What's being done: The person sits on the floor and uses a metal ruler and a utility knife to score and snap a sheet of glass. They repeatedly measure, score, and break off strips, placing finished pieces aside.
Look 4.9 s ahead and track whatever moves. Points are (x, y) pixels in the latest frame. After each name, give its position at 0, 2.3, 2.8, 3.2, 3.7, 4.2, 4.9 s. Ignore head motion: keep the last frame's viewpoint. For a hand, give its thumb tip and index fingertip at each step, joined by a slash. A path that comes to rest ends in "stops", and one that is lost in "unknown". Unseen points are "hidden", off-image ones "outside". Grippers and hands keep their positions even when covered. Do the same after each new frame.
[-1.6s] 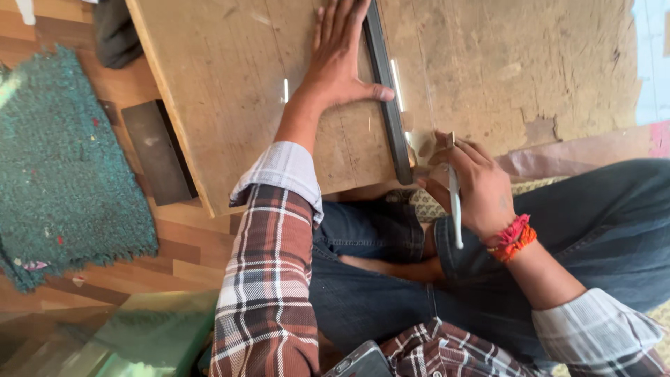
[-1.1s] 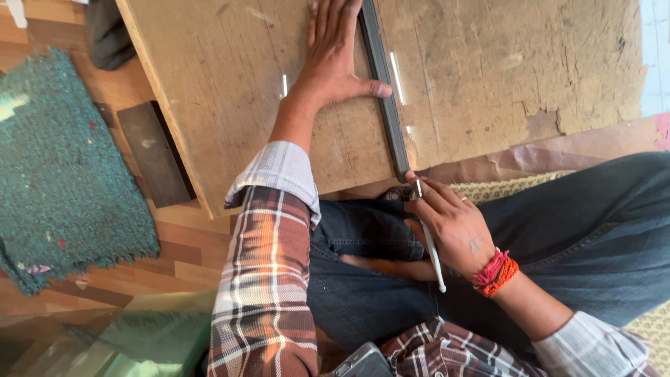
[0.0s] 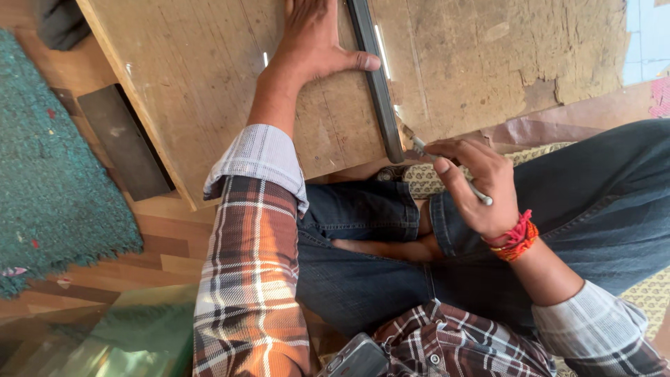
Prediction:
long dark metal ruler: (376, 75) (378, 40) (388, 62) (386, 81) (385, 110) (459, 287) (466, 287)
white-handled glass cutter: (445, 164) hidden (432, 123) (476, 296) (514, 315) (505, 316) (505, 316)
large clear glass sheet: (377, 68) (377, 68) (377, 68) (377, 68) (377, 68) (377, 68) (396, 82)

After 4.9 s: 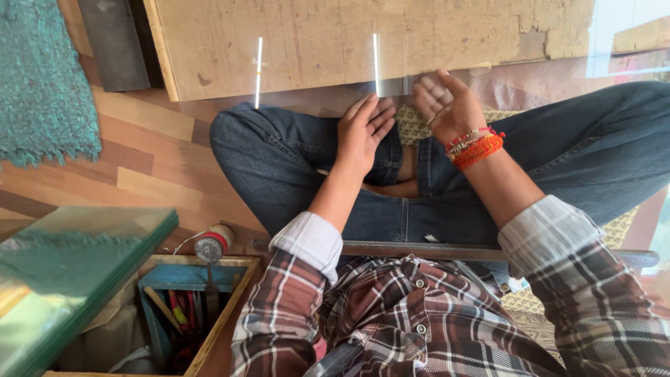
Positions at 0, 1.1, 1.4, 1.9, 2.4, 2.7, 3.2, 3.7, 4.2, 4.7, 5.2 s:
long dark metal ruler: (445, 251) (445, 251) (445, 251) (445, 251) (445, 251) (445, 251) (445, 251) (445, 251) (440, 246) outside outside
large clear glass sheet: (398, 44) (400, 15) outside outside outside (253, 8) (235, 8) outside outside stops
left hand: (372, 99)/(378, 95) (378, 76)/(385, 91) (355, 80)/(361, 100) (304, 76)/(262, 28) (351, 86)/(323, 24) (338, 105)/(302, 51) (289, 96)/(247, 59) (282, 95)/(234, 57) (312, 125)/(280, 79) (388, 101)/(390, 80) (371, 6)/outside
right hand: (443, 65)/(437, 65) (432, 77)/(425, 77) (399, 93)/(392, 93) (421, 64)/(414, 43) (411, 67)/outside (357, 80)/outside (306, 80)/outside (348, 192)/(336, 169) (433, 258)/(409, 226) (439, 155)/(456, 99) (377, 106)/(394, 81)

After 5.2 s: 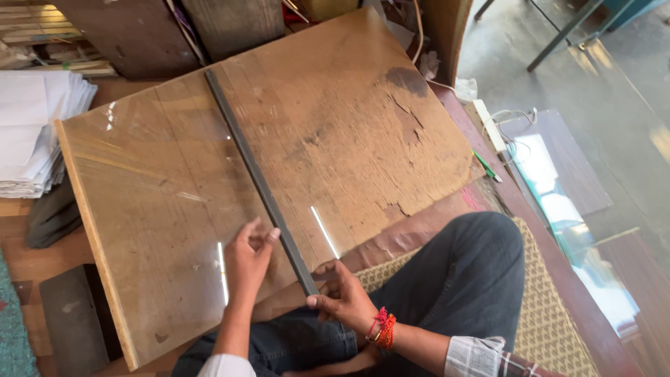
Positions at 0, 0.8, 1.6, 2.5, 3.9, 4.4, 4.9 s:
long dark metal ruler: (261, 186) (276, 192) (286, 217) (294, 227) (280, 197) (278, 196) (285, 211)
white-handled glass cutter: hidden hidden outside (348, 277) hidden hidden (288, 168)
left hand: (281, 235)/(261, 223) (293, 234)/(267, 174) (292, 237)/(267, 176) (293, 236)/(266, 181) (297, 233)/(265, 174) stops
right hand: (312, 301)/(319, 275) outside (386, 350)/(366, 340) (339, 276)/(339, 265) unknown

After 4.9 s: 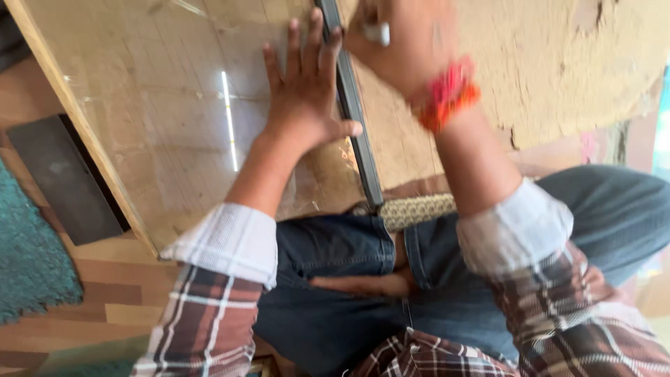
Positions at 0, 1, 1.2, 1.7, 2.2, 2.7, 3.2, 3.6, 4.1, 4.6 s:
long dark metal ruler: (351, 103) (476, 158) stops
white-handled glass cutter: (375, 29) (480, 365) (474, 353) stops
large clear glass sheet: (230, 110) (268, 123) (281, 133) (285, 146) (265, 144) (215, 102) (195, 63) (190, 62) (202, 74) (211, 88)
narrow clear glass strip: hidden hidden hidden hidden (410, 127) (621, 163) outside outside outside hidden
left hand: (356, 133)/(331, 29) (380, 198)/(346, 147) (376, 226)/(356, 177) (380, 216)/(363, 183) (381, 217)/(363, 181) (379, 190)/(345, 145) (274, 211)/(234, 182) (233, 225)/(190, 209) (214, 238)/(185, 232) (209, 237)/(184, 233)
right hand: (349, 26)/(362, 24) (470, 362)/(458, 334) (418, 259)/(402, 233) (411, 194)/(402, 187) (420, 198)/(411, 190) outside outside outside outside (510, 303)/(513, 262)

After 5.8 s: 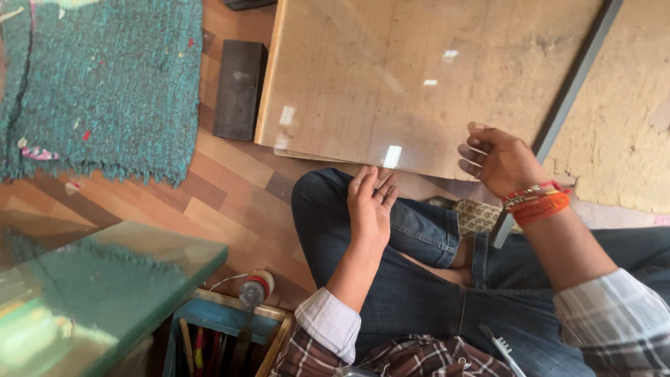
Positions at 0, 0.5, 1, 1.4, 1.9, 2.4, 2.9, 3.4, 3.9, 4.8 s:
large clear glass sheet: (387, 79) (340, 44) (364, 13) (408, 52) (394, 33) (432, 37) (407, 46) (400, 62) (480, 73) (443, 55)
left hand: (372, 172)/(372, 163) (351, 133)/(362, 126) (362, 141)/(371, 136) (299, 140)/(307, 126) (195, 16)/(208, 4) (271, 17)/(278, 1) (282, 13)/(289, 0) (259, 22)/(242, 27) (316, 81)/(279, 59) (319, 93)/(280, 70)
right hand: (480, 131)/(476, 130) outside/(489, 12) outside (536, 65)/(535, 67) (427, 137)/(423, 128) (456, 134)/(450, 130) (468, 177)/(463, 170) (579, 132)/(585, 122) unknown

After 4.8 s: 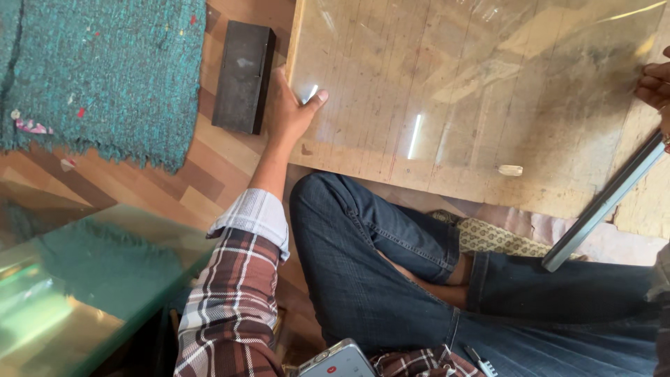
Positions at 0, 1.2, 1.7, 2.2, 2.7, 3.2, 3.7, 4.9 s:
long dark metal ruler: (609, 199) outside (631, 80) (472, 109) (460, 130) (470, 130) (465, 139) (465, 73)
white-handled glass cutter: (485, 365) (485, 365) (485, 365) (485, 365) outside (486, 317) (484, 205) hidden
large clear glass sheet: (466, 84) (526, 108) stops
left hand: (328, 92)/(288, 63) (424, 105)/(430, 70) (420, 100)/(439, 72) (426, 160)/(451, 92) (426, 161)/(443, 92) (429, 161)/(446, 93) (429, 163)/(444, 93) (430, 157)/(442, 91)
right hand: (633, 76)/(651, 50) (549, 237)/(594, 195) (445, 204)/(462, 157) (421, 231)/(421, 208) outside/(471, 357) (500, 311)/(481, 294) (475, 195)/(482, 184) unknown

